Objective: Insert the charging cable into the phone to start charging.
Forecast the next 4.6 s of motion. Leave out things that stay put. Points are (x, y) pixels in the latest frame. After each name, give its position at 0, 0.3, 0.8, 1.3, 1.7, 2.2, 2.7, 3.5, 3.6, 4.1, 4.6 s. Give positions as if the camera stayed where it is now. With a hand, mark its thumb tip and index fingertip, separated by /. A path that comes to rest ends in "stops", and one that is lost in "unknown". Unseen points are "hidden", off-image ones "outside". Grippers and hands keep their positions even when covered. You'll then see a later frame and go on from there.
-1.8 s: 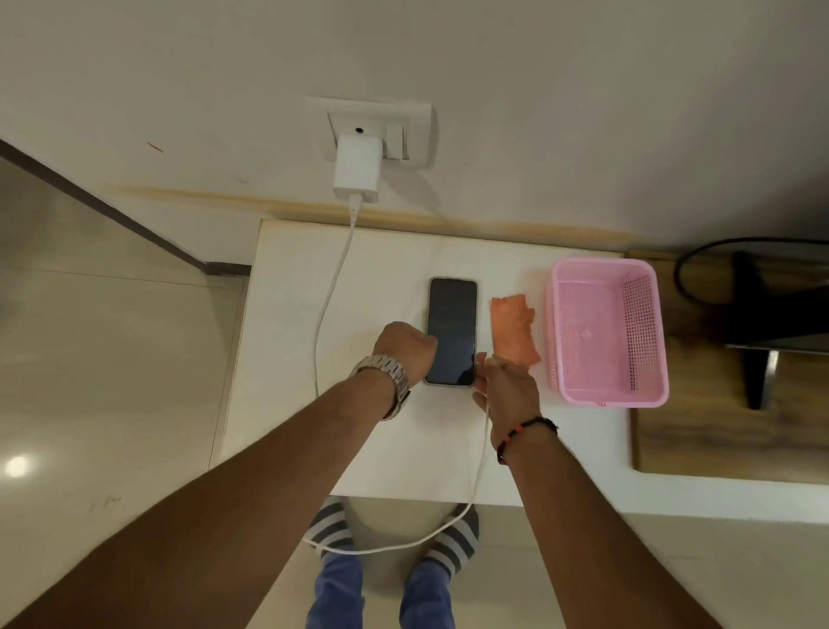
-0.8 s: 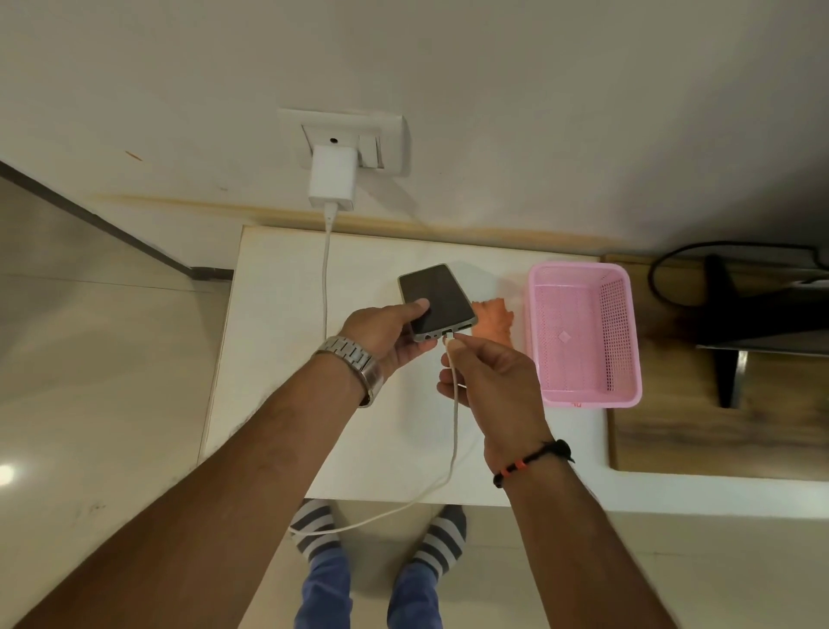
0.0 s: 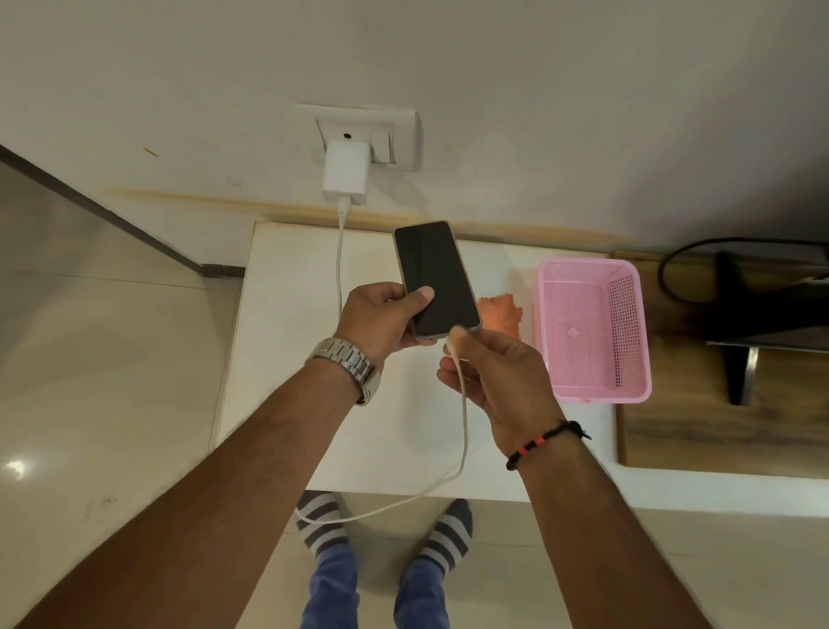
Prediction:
black smartphone: (437, 279) (419, 300) (408, 292) (406, 299) (421, 329) (420, 336) (419, 336) (408, 337) stops
white charging cable: (382, 510) (380, 506) (380, 505) (231, 459) stops
left hand: (428, 290)/(423, 302) (430, 289)/(426, 299) (414, 283)/(408, 292) (417, 289)/(410, 299) (387, 332)/(397, 343) (393, 333)/(394, 329) (396, 332)/(390, 332) (270, 183)/(302, 196) (276, 175)/(313, 188) (313, 233)/(313, 174) (312, 233)/(310, 163)
right hand: (460, 328)/(452, 334) (455, 328)/(440, 341) (433, 356)/(427, 372) (430, 343)/(434, 364) (446, 345)/(444, 331) (443, 344)/(449, 335) (441, 338)/(448, 333) (428, 178)/(397, 174) (422, 174)/(395, 169) (407, 173)/(390, 163) (394, 165)/(388, 154)

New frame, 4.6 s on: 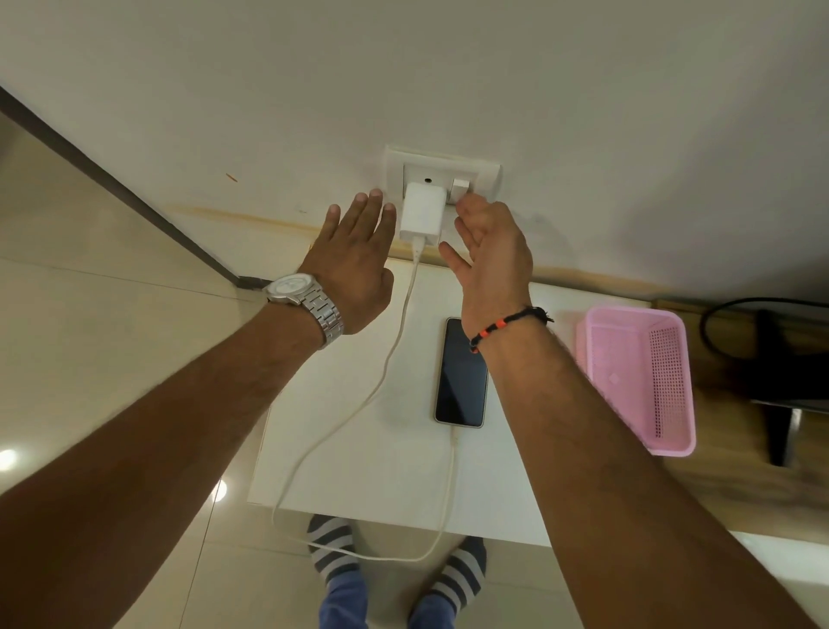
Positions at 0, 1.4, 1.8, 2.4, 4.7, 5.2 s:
white charging cable: (285, 488) (285, 488) (285, 488) (296, 460) (288, 353) (287, 344)
left hand: (381, 266)/(386, 200) (356, 357)/(368, 321) (359, 365)/(371, 328) (352, 368)/(356, 388) (289, 275)/(288, 279) (380, 402)/(378, 408)
right hand: (475, 212)/(466, 199) (398, 420)/(400, 399) (393, 433)/(396, 412) (380, 342)/(367, 341) (375, 296)/(390, 266) (442, 448)/(462, 458)

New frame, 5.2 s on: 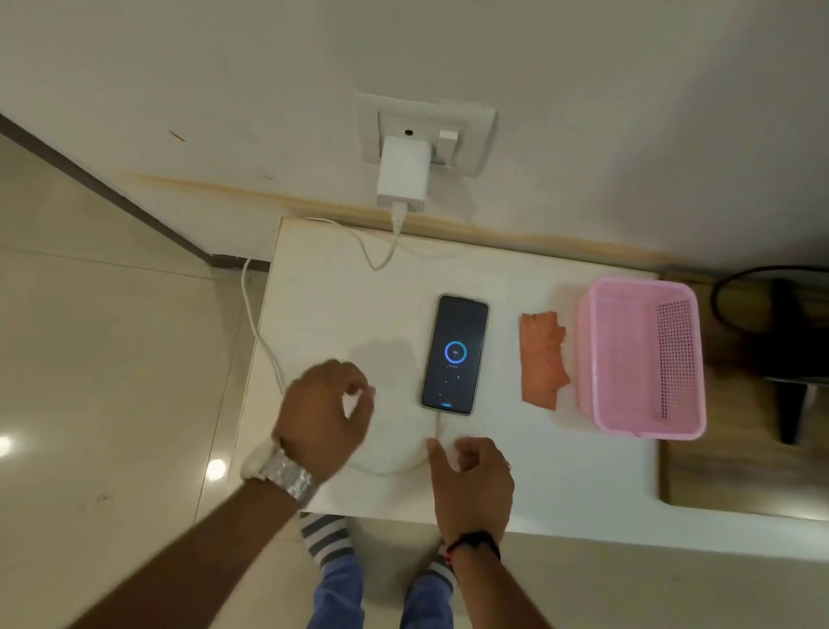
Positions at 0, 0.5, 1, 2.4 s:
white charging cable: (255, 331) (272, 337) (276, 338) (288, 320)
left hand: (364, 392)/(362, 398) (405, 494)/(406, 486) (410, 487)/(410, 482) (548, 341)/(536, 335)
right hand: (434, 438)/(456, 446) (446, 441)/(451, 447) (445, 437)/(450, 445) (569, 402)/(557, 400)

